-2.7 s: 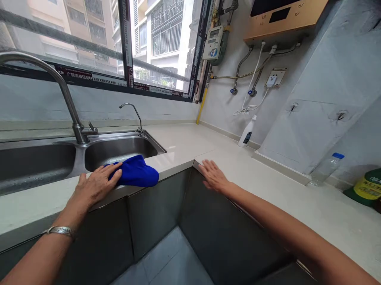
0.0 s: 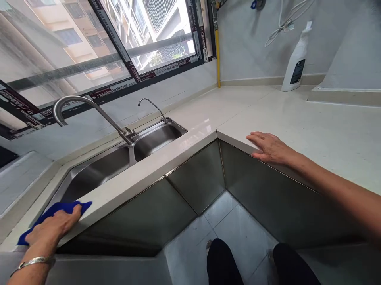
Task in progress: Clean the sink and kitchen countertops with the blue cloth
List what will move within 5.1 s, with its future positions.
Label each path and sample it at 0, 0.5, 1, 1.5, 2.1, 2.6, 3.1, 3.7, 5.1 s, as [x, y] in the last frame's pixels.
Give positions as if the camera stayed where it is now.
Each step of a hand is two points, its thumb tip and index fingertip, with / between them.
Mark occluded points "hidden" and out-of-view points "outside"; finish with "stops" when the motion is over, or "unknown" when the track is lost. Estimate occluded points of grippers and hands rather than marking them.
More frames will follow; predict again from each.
blue cloth: [55, 219] [118, 183] [165, 152] [193, 133] [202, 128] [199, 131] [176, 145] [179, 143] hidden
left hand: [79, 205]/[64, 211] [134, 176]/[124, 174] [178, 151]/[170, 146] [208, 133]/[200, 128] [215, 128]/[209, 123] [210, 137]/[208, 127] [188, 153]/[184, 141] [193, 151]/[186, 138] unknown

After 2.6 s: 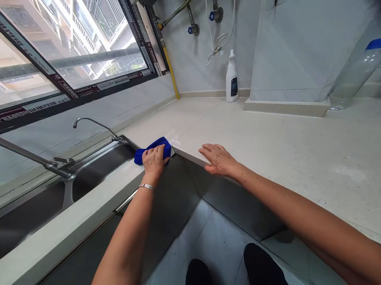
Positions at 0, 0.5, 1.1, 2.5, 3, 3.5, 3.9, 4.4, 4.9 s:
blue cloth: [154, 152] [125, 174] [130, 171] hidden [151, 157] [94, 204] [37, 251] outside outside
left hand: [167, 156]/[164, 146] [143, 180]/[136, 167] [150, 175]/[139, 162] unknown

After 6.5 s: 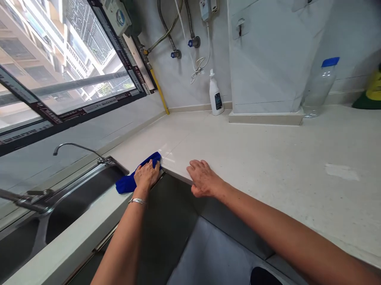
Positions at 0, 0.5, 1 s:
blue cloth: [139, 173] [185, 152] [270, 176]
left hand: [158, 162]/[155, 165] [199, 148]/[197, 151] [306, 205]/[310, 182]
right hand: [194, 187]/[189, 175] [190, 180]/[191, 180] [257, 174]/[248, 176]

